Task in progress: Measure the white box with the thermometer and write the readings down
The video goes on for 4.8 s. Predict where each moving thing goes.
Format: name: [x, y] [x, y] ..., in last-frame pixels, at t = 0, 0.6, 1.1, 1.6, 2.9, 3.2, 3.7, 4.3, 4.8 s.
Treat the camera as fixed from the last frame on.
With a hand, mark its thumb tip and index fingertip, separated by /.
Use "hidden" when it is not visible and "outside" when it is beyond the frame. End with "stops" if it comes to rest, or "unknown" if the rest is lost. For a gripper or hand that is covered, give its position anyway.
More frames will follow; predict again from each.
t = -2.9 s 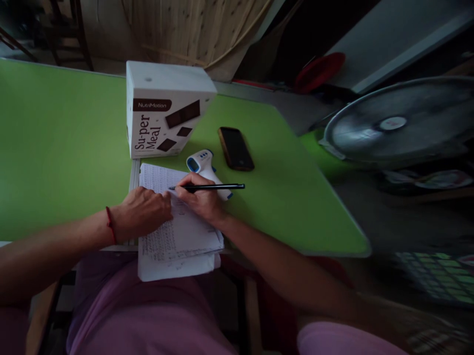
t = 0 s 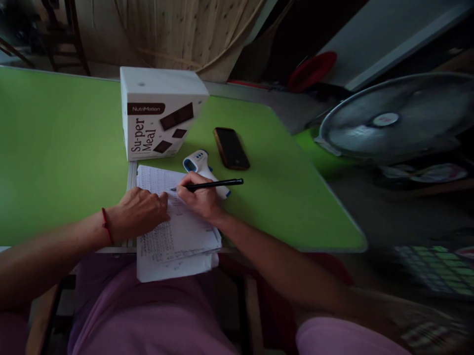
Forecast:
black pen: [207, 184] [207, 184] [208, 184] [208, 184] [178, 264] [180, 249] [178, 242] [177, 243] [181, 241]
left hand: [164, 214]/[159, 203] [164, 213]/[159, 202] [165, 210]/[158, 205] [146, 152]/[131, 123] [146, 148]/[136, 130] [147, 149]/[137, 131] [148, 153]/[137, 132] [147, 156]/[134, 134] [146, 157]/[136, 134]
right hand: [178, 187]/[182, 191] [179, 186]/[181, 191] [178, 186]/[181, 190] [177, 181]/[180, 187] [167, 246]/[159, 232] [162, 235]/[157, 224] [157, 229]/[156, 214] [151, 238]/[155, 214] [156, 237]/[157, 214]

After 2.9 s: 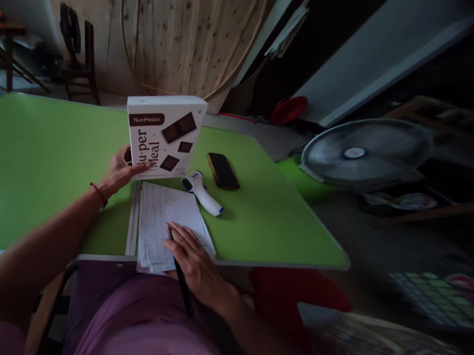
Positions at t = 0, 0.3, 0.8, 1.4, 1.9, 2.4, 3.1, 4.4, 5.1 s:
white Super Meal box: [164, 137] [165, 139] [167, 145] [164, 148] [165, 147] [166, 148] [168, 151] stops
black pen: [180, 273] [181, 259] [179, 253] [178, 253] [182, 252] [199, 249] [164, 205] stops
white and blue infrared thermometer: [202, 193] [202, 193] [202, 193] [202, 193] [202, 193] [202, 193] [200, 186] [189, 169] [186, 172]
left hand: [153, 167]/[145, 152] [154, 168]/[146, 153] [154, 172]/[145, 154] [153, 173]/[142, 155] [151, 175]/[143, 155] [151, 175]/[146, 157] [153, 175]/[145, 158] [155, 174]/[150, 163] [155, 176]/[150, 163]
right hand: [169, 259]/[161, 245] [164, 248]/[159, 237] [159, 242]/[159, 227] [153, 250]/[158, 227] [158, 249]/[160, 227] [170, 247]/[171, 217] [188, 187]/[197, 188] [177, 163]/[174, 171] [174, 166]/[171, 174]

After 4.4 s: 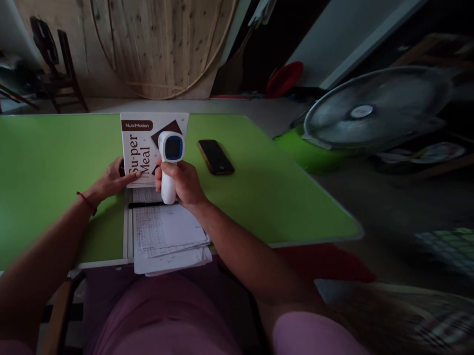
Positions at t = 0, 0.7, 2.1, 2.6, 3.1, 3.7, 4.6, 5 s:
black pen: [153, 204] [153, 204] [153, 204] [153, 204] [186, 165] [191, 183] [190, 189] [191, 191]
white and blue infrared thermometer: [170, 166] [168, 169] [203, 183] [194, 182] [198, 183] [203, 186] stops
left hand: [143, 175]/[138, 165] [143, 178]/[138, 165] [143, 178]/[136, 160] [143, 177]/[135, 158] [143, 172]/[141, 175] [166, 232]/[159, 220] stops
right hand: [158, 162]/[160, 169] [156, 165]/[157, 173] [198, 193]/[201, 188] [185, 188]/[181, 184] [179, 185]/[183, 185] [167, 187]/[171, 188] [166, 193]/[169, 197] [166, 193]/[170, 197]

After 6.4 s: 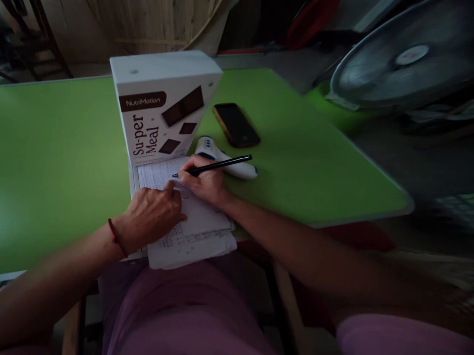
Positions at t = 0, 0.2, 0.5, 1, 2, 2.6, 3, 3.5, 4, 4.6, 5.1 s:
black pen: [213, 166] [214, 166] [214, 166] [217, 163] [215, 165] [216, 165] [214, 165] [218, 164] [194, 191] [193, 198] [193, 198]
white and blue infrared thermometer: [224, 161] [224, 161] [224, 161] [224, 161] [224, 161] [224, 161] [224, 161] [224, 161] [224, 161] [214, 158] [226, 128]
left hand: [181, 215]/[168, 203] [181, 215]/[169, 203] [180, 215]/[169, 203] [180, 214]/[169, 204] [178, 214]/[169, 205] [179, 214]/[168, 204] [179, 215]/[168, 204] [179, 215]/[169, 203] [181, 206]/[169, 202] [153, 147]/[107, 104] [151, 147]/[132, 129]
right hand: [179, 171]/[184, 177] [180, 170]/[184, 176] [178, 171]/[184, 176] [183, 169]/[188, 173] [181, 171]/[186, 175] [182, 170]/[186, 174] [181, 171]/[185, 175] [183, 168]/[186, 172] [192, 172]/[177, 174] [209, 170]/[215, 160] [212, 143]/[222, 129]

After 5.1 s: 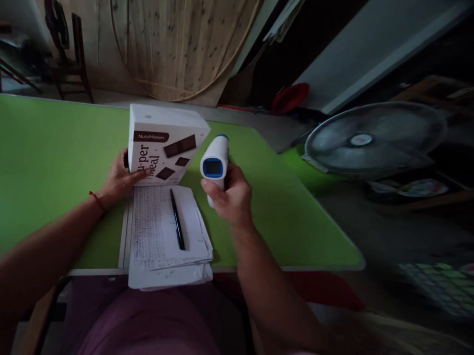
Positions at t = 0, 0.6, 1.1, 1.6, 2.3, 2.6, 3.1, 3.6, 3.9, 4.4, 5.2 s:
white Super Meal box: [164, 145] [165, 153] [164, 154] [163, 155] [164, 155] [165, 155] [163, 154] [161, 146] [158, 146] [164, 146] [164, 146]
black pen: [178, 220] [178, 220] [178, 220] [178, 220] [178, 220] [178, 220] [178, 220] [178, 220] [178, 220] [178, 220] [213, 219]
white and blue infrared thermometer: [215, 170] [191, 172] [189, 173] [189, 174] [189, 174] [190, 175] [188, 176] [210, 187] [202, 190] [201, 189] [209, 195]
left hand: [152, 171]/[138, 153] [150, 172]/[145, 165] [154, 176]/[146, 164] [153, 176]/[145, 163] [153, 178]/[146, 163] [152, 178]/[145, 165] [151, 175]/[142, 161] [147, 176]/[137, 154] [147, 174]/[137, 156] [144, 169]/[128, 139] [164, 233]/[163, 216]
right hand: [202, 179]/[212, 169] [179, 174]/[177, 172] [178, 173]/[176, 176] [176, 173]/[175, 178] [177, 172]/[171, 174] [177, 175]/[174, 179] [177, 182]/[178, 182] [202, 197]/[206, 186] [194, 199]/[198, 193] [193, 196]/[189, 191] [182, 201]/[182, 198]

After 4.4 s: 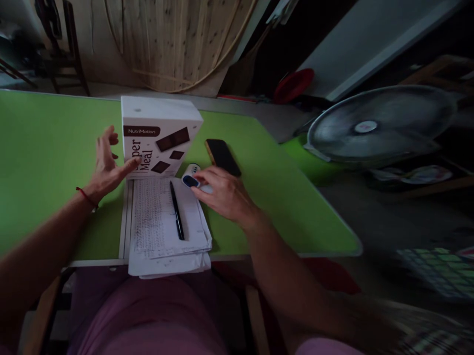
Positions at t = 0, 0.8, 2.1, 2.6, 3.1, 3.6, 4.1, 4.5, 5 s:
black pen: [177, 211] [212, 209] [200, 199] [202, 197] stops
left hand: [141, 162]/[124, 132] [164, 225]/[162, 209] [166, 226]/[160, 209] [164, 226]/[160, 209] stops
right hand: [192, 187]/[188, 183] [180, 192]/[180, 189] [170, 195]/[171, 199] [172, 193]/[173, 198] [171, 195]/[173, 199] [172, 193]/[174, 197] stops

